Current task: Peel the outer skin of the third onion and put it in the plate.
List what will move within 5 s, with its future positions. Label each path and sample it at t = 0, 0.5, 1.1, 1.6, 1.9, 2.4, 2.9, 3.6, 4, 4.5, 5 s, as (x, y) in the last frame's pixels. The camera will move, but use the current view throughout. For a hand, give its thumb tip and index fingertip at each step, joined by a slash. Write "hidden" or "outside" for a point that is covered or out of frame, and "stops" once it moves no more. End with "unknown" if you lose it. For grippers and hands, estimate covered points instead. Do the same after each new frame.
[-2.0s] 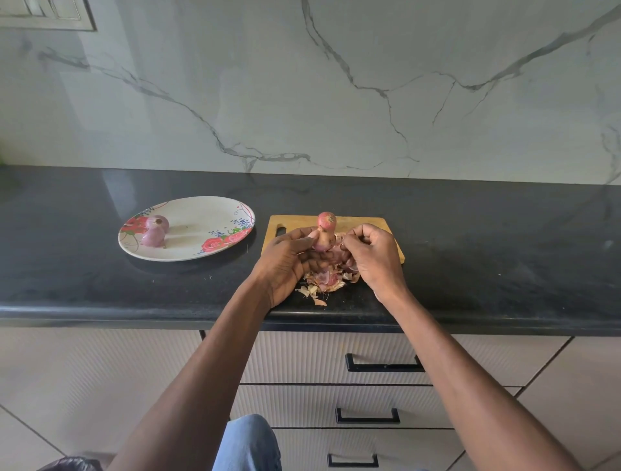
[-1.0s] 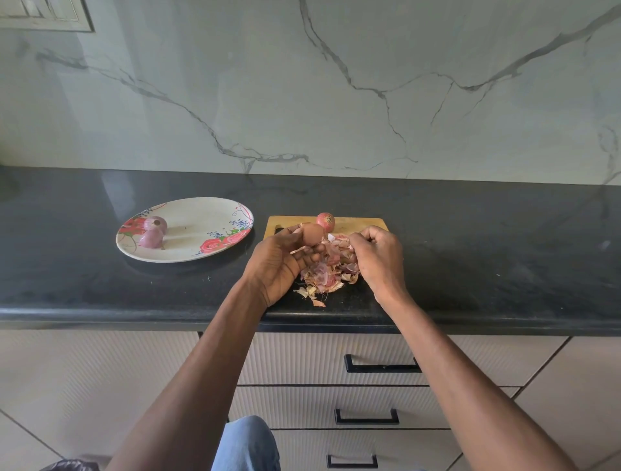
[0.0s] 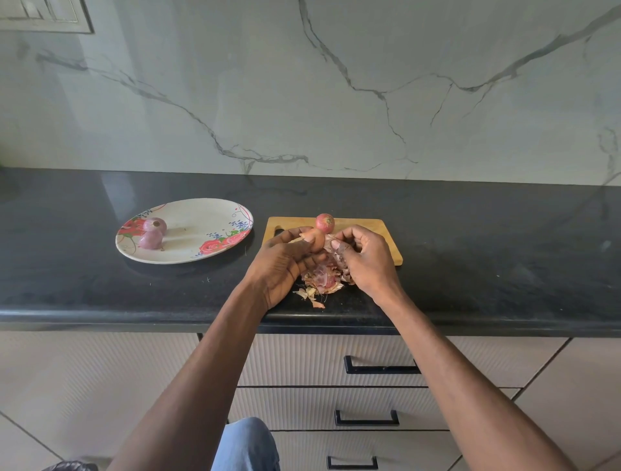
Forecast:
small red onion: (313, 239) (308, 235) (320, 237) (330, 236) (324, 236) (321, 236) (320, 238) (321, 241) (323, 246) (316, 241) (318, 243)
right hand: (333, 242)/(332, 245) (343, 237)/(341, 241) (328, 245)/(330, 226) (328, 250)/(336, 223) (329, 249)/(332, 224) (331, 241)/(335, 233) (345, 237)/(343, 237) (330, 242)/(332, 231) (334, 243)/(330, 248) (327, 249)/(327, 235) (330, 248)/(321, 235)

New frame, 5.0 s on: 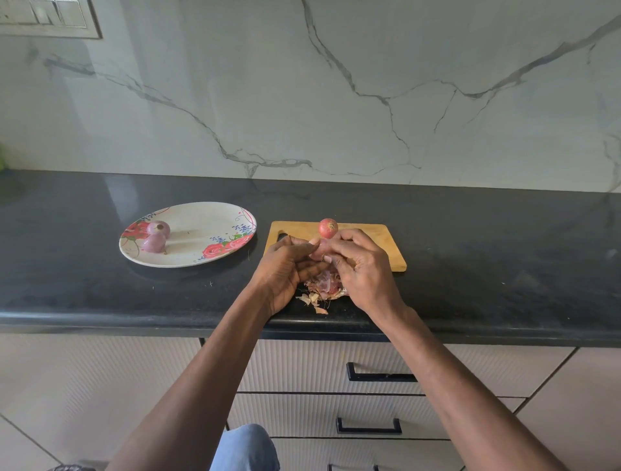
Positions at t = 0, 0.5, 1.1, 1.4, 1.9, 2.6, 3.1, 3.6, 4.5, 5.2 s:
left hand: (318, 243)/(313, 247) (312, 246)/(318, 241) (319, 247)/(317, 244) (317, 248)/(315, 245) (314, 246)/(313, 243) (314, 244)/(309, 246) (316, 250)/(318, 238) (317, 246)/(327, 239) (321, 245)/(330, 261) (315, 244)/(326, 244)
right hand: (333, 253)/(325, 240) (331, 252)/(329, 234) (334, 251)/(330, 242) (334, 251)/(328, 238) (330, 254)/(327, 237) (331, 254)/(326, 237) (338, 247)/(336, 239) (337, 243)/(336, 234) (341, 257)/(345, 263) (332, 246)/(334, 238)

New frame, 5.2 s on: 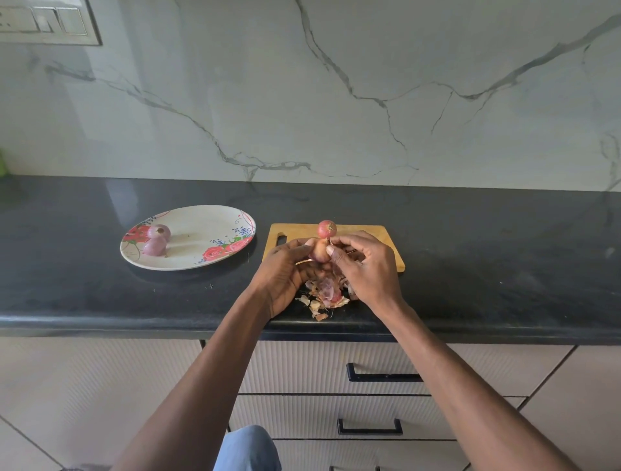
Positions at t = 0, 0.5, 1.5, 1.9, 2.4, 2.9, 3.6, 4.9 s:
right hand: (330, 247)/(332, 239) (332, 255)/(331, 250) (342, 244)/(337, 244) (349, 240)/(345, 247) (331, 250)/(332, 239) (331, 254)/(330, 243) (335, 256)/(338, 259) (330, 254)/(331, 238)

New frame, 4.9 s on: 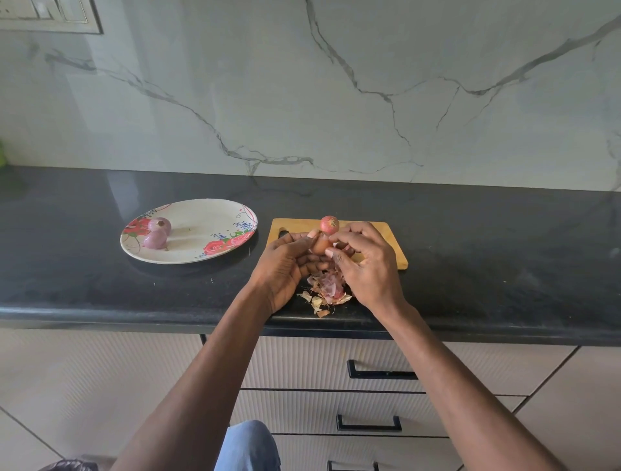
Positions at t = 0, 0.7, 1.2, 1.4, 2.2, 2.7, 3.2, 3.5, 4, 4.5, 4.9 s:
small red onion: (322, 245) (320, 247) (321, 245) (323, 247) (318, 242) (323, 241) (334, 241) (337, 241) (335, 244) (333, 244) (339, 234)
left hand: (315, 238)/(319, 239) (312, 241)/(313, 242) (311, 241)/(314, 241) (317, 241)/(315, 243) (312, 235)/(311, 242) (312, 240)/(324, 239) (317, 243)/(324, 240) (322, 241)/(327, 235) (320, 243)/(326, 242) (319, 244)/(324, 244) (300, 248)/(306, 243)
right hand: (333, 250)/(334, 234) (331, 251)/(327, 238) (335, 246)/(332, 235) (337, 246)/(333, 237) (332, 255)/(336, 260) (329, 246)/(336, 220) (328, 254)/(336, 221) (326, 254)/(338, 221) (328, 253)/(337, 224) (327, 252)/(333, 227) (336, 243)/(343, 221)

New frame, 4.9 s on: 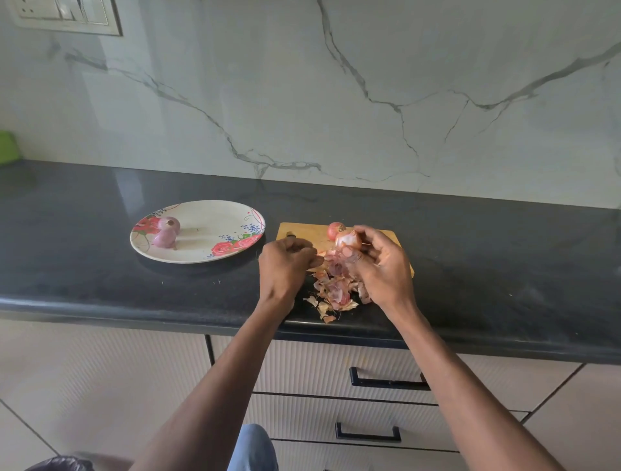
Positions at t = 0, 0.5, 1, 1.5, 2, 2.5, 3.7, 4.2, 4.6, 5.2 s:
left hand: (307, 252)/(314, 248) (337, 242)/(336, 237) (332, 245)/(334, 242) (325, 249)/(331, 255) (315, 253)/(321, 262) (314, 249)/(320, 241) (328, 251)/(333, 255) (321, 250)/(327, 255) (314, 252)/(321, 259) (303, 257)/(305, 247)

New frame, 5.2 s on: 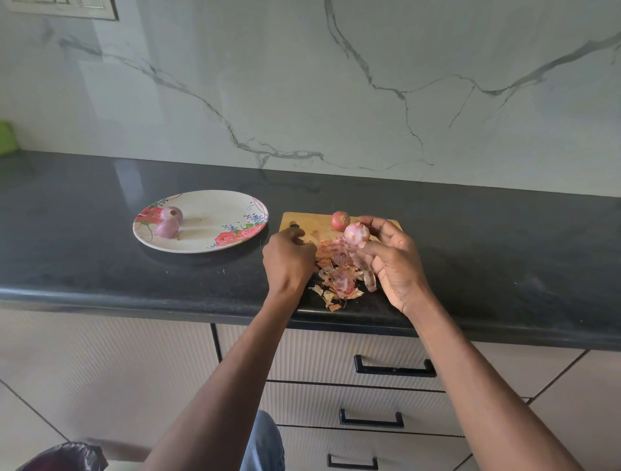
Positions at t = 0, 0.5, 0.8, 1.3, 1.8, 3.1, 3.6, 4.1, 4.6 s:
left hand: (307, 246)/(309, 236) (338, 237)/(337, 232) (333, 238)/(337, 236) (327, 240)/(334, 248) (320, 240)/(328, 247) (326, 236)/(328, 233) (333, 240)/(340, 235) (333, 241)/(338, 238) (332, 241)/(338, 246)
right hand: (352, 246)/(357, 222) (347, 247)/(354, 222) (345, 247)/(351, 221) (345, 244)/(348, 223) (358, 242)/(353, 217) (354, 237)/(353, 222) (344, 244)/(344, 223) stops

